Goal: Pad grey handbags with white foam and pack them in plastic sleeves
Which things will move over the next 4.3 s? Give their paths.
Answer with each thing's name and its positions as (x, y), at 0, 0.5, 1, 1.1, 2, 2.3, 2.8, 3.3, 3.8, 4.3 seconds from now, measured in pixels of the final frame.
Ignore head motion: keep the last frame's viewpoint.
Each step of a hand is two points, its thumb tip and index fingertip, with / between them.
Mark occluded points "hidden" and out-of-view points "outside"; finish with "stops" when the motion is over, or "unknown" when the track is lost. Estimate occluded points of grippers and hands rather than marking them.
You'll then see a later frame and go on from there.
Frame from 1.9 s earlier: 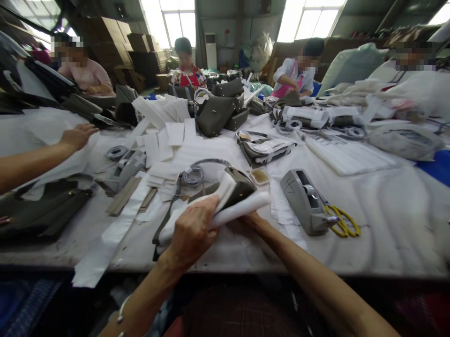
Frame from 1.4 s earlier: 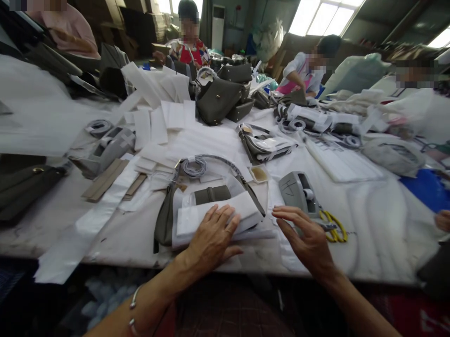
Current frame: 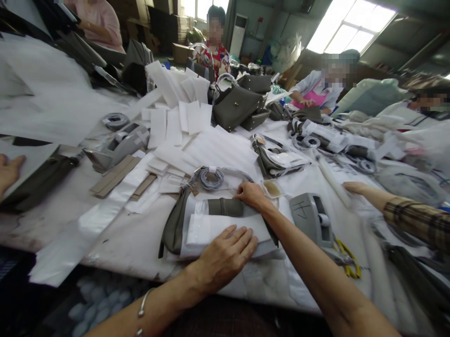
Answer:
grey handbag with white foam padding: (219, 225) (220, 225) (219, 224) (220, 225) (224, 225) (223, 224) (224, 225) (226, 226) (229, 226) (229, 226)
thin white wrapping strip: (247, 206) (248, 198) (257, 219) (259, 222) (256, 230) (257, 230) (259, 231) (263, 231) (265, 232) (260, 272)
left hand: (248, 252)/(258, 241) (248, 254)/(259, 244) (254, 254)/(255, 228) (254, 252)/(258, 232) (247, 248)/(260, 235) (246, 248)/(260, 236) (246, 248)/(261, 236) (253, 250)/(262, 235) (262, 252)/(267, 234) (256, 249)/(269, 235)
right hand: (235, 198)/(239, 197) (236, 187)/(238, 180) (256, 240)/(253, 244) (258, 247)/(258, 255) (246, 200)/(239, 200) (248, 200)/(239, 200) (247, 204)/(243, 203) (283, 290)/(283, 278) (275, 250)/(276, 251) (274, 306)/(262, 287)

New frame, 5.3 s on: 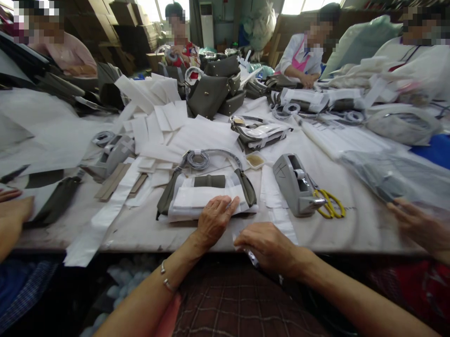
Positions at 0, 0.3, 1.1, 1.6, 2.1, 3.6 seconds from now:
thin white wrapping strip: (240, 229) (231, 199) (232, 194) (234, 194) stops
left hand: (231, 211)/(239, 199) (226, 216)/(229, 194) (227, 203)/(230, 192) (234, 211)/(235, 203) stops
right hand: (243, 242)/(239, 250) (228, 198)/(226, 201) (228, 192)/(226, 194) (227, 187)/(225, 177) (228, 189)/(224, 186) (321, 210)/(322, 210)

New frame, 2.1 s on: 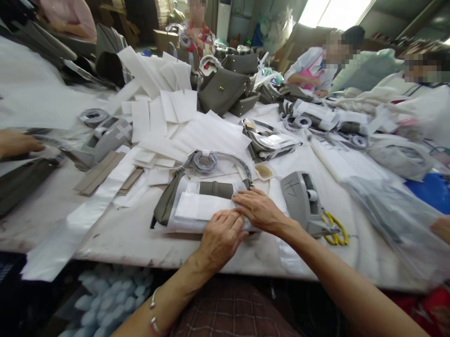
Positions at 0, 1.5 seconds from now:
right hand: (239, 202)/(234, 198) (338, 242)/(335, 240)

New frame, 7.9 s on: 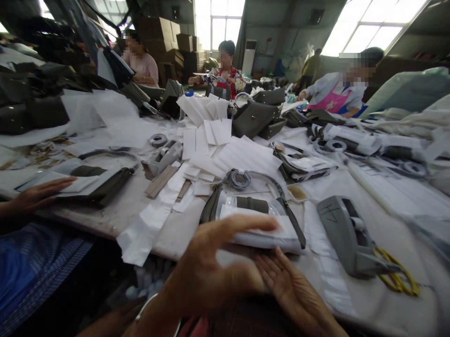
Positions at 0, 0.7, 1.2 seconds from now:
grey handbag with white foam padding: (252, 217) (259, 215) (317, 188)
left hand: (238, 245)/(237, 214) (230, 220)/(218, 203) (270, 207)/(242, 175)
right hand: (275, 246)/(268, 245) (272, 215)/(263, 219) (339, 187)/(329, 183)

